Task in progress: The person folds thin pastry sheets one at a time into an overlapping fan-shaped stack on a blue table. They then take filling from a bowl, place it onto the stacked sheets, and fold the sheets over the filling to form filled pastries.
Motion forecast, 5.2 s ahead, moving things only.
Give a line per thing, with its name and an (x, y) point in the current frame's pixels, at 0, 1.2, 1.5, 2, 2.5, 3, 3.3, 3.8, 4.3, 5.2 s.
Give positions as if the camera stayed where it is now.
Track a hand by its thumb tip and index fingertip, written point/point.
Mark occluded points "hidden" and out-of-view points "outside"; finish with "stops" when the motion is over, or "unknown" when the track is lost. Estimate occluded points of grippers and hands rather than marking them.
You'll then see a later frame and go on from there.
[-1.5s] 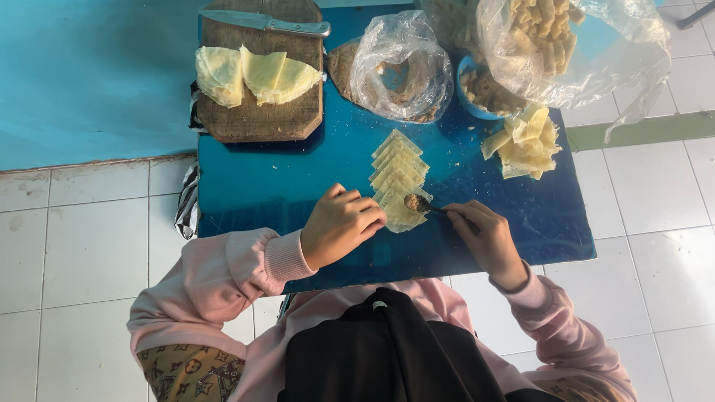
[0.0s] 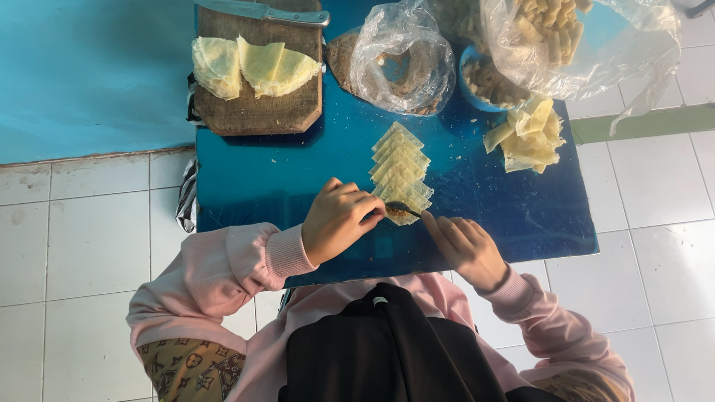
small metal spoon: (407, 210) (411, 87) (397, 83) stops
left hand: (382, 216)/(377, 213) (383, 216)/(382, 212) (383, 219)/(382, 214) (390, 212)/(394, 199) (390, 225)/(390, 218) (390, 225)/(394, 216) (388, 227)/(400, 211) (382, 225)/(395, 214) stops
right hand: (446, 238)/(427, 211) (428, 101)/(422, 85) (430, 168)/(427, 160) (427, 225)/(420, 213) (418, 220)/(407, 206) (405, 215)/(407, 204) (411, 215)/(410, 203) (415, 217)/(415, 202) (418, 216)/(415, 205) (413, 224)/(407, 216)

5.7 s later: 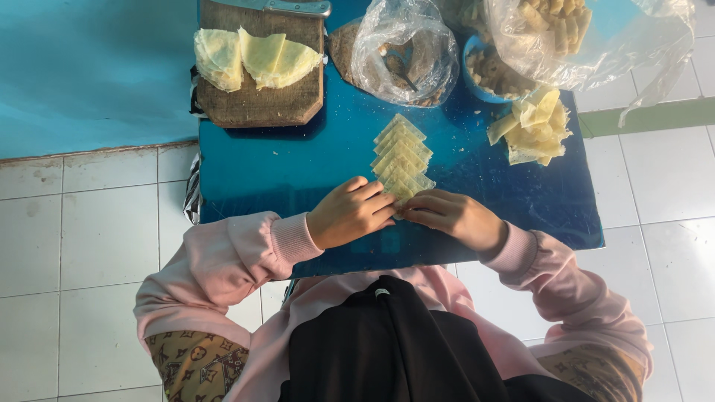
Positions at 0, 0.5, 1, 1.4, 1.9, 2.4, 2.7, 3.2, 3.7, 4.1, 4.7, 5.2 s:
thin yellow pastry sheet: (401, 202) (401, 200) (399, 200) (399, 201) (399, 199) (397, 197) (394, 197) (395, 196) (393, 192) (394, 195) (397, 192) (395, 187)
left hand: (389, 221)/(392, 205) (387, 207)/(394, 198) (388, 205)/(390, 199) (386, 206)/(386, 203) (390, 207)/(383, 204) (393, 203)/(385, 199) (390, 205)/(386, 192) (388, 205)/(380, 200) (392, 198)/(376, 190) (390, 199)/(388, 192) (389, 195)/(386, 191) (391, 191)/(390, 183)
right hand: (425, 234)/(405, 212) (417, 208)/(410, 199) (413, 203)/(407, 196) (413, 201)/(408, 194) (408, 207)/(406, 196) (407, 201)/(403, 191) (404, 198)/(399, 191) (406, 194)/(401, 189) (409, 193)/(403, 189) (410, 203)/(403, 193) (406, 196)/(402, 188) (406, 200)/(404, 187)

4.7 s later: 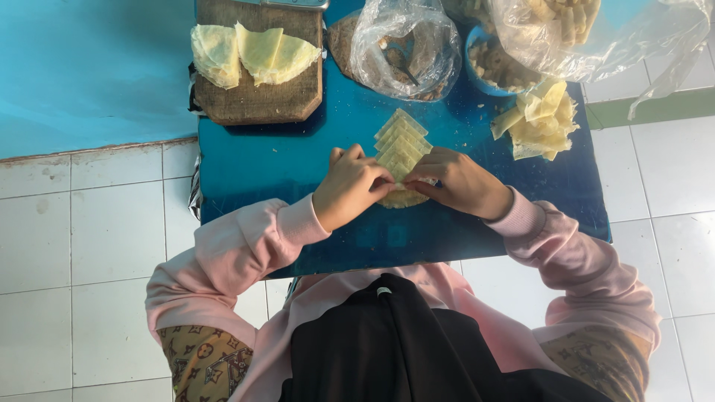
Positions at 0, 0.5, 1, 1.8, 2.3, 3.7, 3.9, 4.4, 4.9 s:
small metal spoon: (403, 67) (403, 67) (403, 67) (403, 67) (403, 67) (403, 67) (403, 67) (403, 67) (400, 85)
thin yellow pastry sheet: (400, 186) (399, 182) (399, 180) (392, 175) (403, 170) (582, 66) hidden hidden hidden
left hand: (392, 190)/(389, 186) (394, 185)/(393, 178) (395, 187)/(393, 177) (381, 205)/(374, 187) (380, 216)/(376, 207) (379, 219)/(381, 205) (379, 219)/(389, 214) (388, 213)/(400, 210) (393, 225)/(402, 217)
right hand: (409, 190)/(405, 183) (410, 195)/(407, 182) (408, 188)/(406, 178) (409, 185)/(401, 166) (412, 178)/(414, 165) (572, 52)/(580, 43) (578, 56)/(588, 48) (415, 104)/(428, 94) (423, 100)/(419, 88)

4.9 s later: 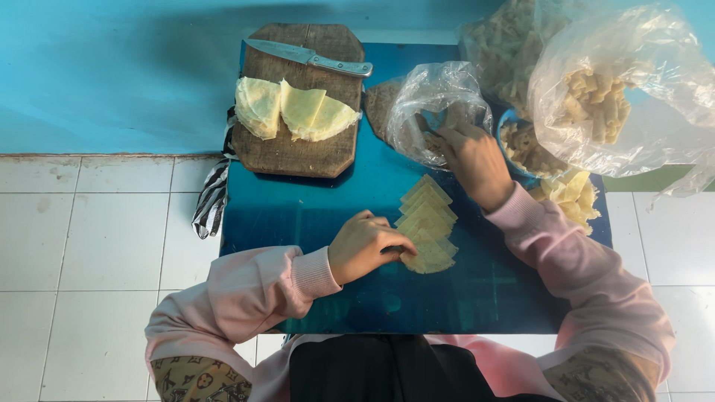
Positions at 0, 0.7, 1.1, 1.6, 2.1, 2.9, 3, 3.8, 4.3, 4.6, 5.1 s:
small metal spoon: (433, 132) (439, 129) (441, 126) (441, 126) (452, 177) (431, 241) (430, 241) (460, 192) (446, 125) (439, 127) (465, 152)
left hand: (401, 260)/(411, 254) (407, 263)/(407, 258) (405, 262)/(406, 258) (403, 262)/(406, 258) (402, 264)/(400, 258) (401, 246)/(393, 237) (401, 247)/(393, 238) (397, 254)/(392, 246) (403, 261)/(400, 254) stops
right hand: (441, 142)/(439, 131) (450, 139)/(451, 132) (458, 129)/(458, 108) (457, 132)/(453, 120) (475, 196)/(474, 187) (457, 263)/(451, 244) (460, 269)/(449, 245) (488, 221)/(481, 198) (462, 128)/(463, 112) (462, 132)/(460, 116) (486, 174)/(484, 166)

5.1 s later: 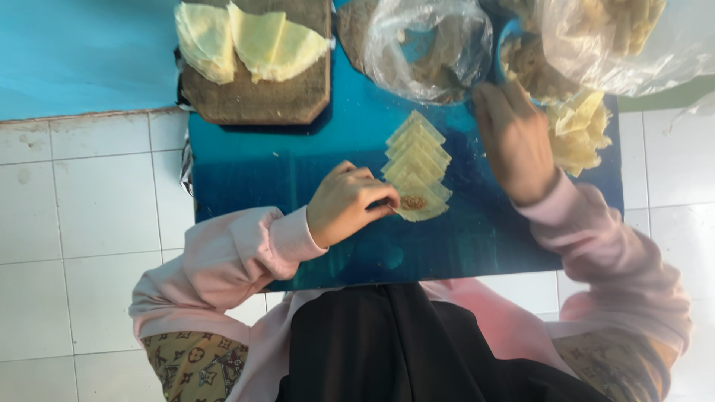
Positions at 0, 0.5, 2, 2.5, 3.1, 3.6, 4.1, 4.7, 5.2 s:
small metal spoon: (458, 83) (430, 176) (430, 44) stops
thin yellow pastry sheet: (420, 201) (419, 184) (420, 184) (423, 188) (419, 188) (413, 190) stops
left hand: (392, 212)/(390, 207) (394, 195)/(387, 188) (395, 188)/(393, 182) (404, 191)/(402, 187) (405, 199)/(407, 187) (396, 199)/(399, 190) (394, 199)/(397, 192) (393, 208)/(397, 196) (399, 218)/(395, 196)
right hand: (483, 106)/(481, 97) (453, 186)/(452, 176) (441, 65)/(447, 48) (446, 199)/(452, 185) (435, 193)/(441, 184) (425, 202)/(418, 189) (428, 206)/(419, 195) (434, 211)/(417, 202) (427, 207)/(421, 196)

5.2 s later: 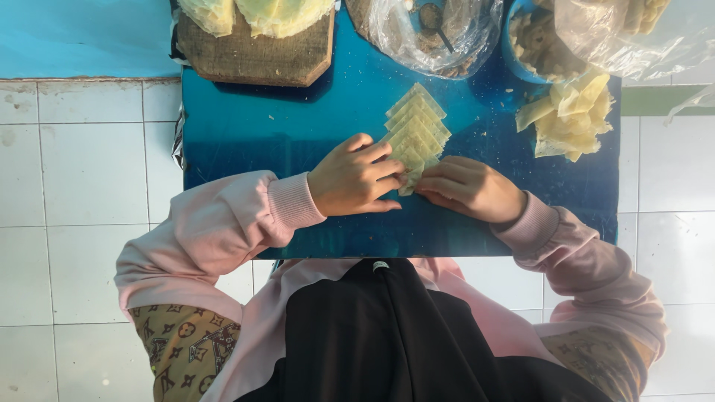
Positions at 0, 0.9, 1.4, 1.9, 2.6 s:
left hand: (395, 206)/(393, 183) (398, 178)/(392, 168) (395, 181)/(396, 175) (396, 178)/(390, 175) (398, 171)/(382, 161)
right hand: (425, 197)/(419, 184) (423, 178)/(422, 169) (424, 181)/(419, 173) (418, 185)/(415, 171) (420, 165)/(416, 159)

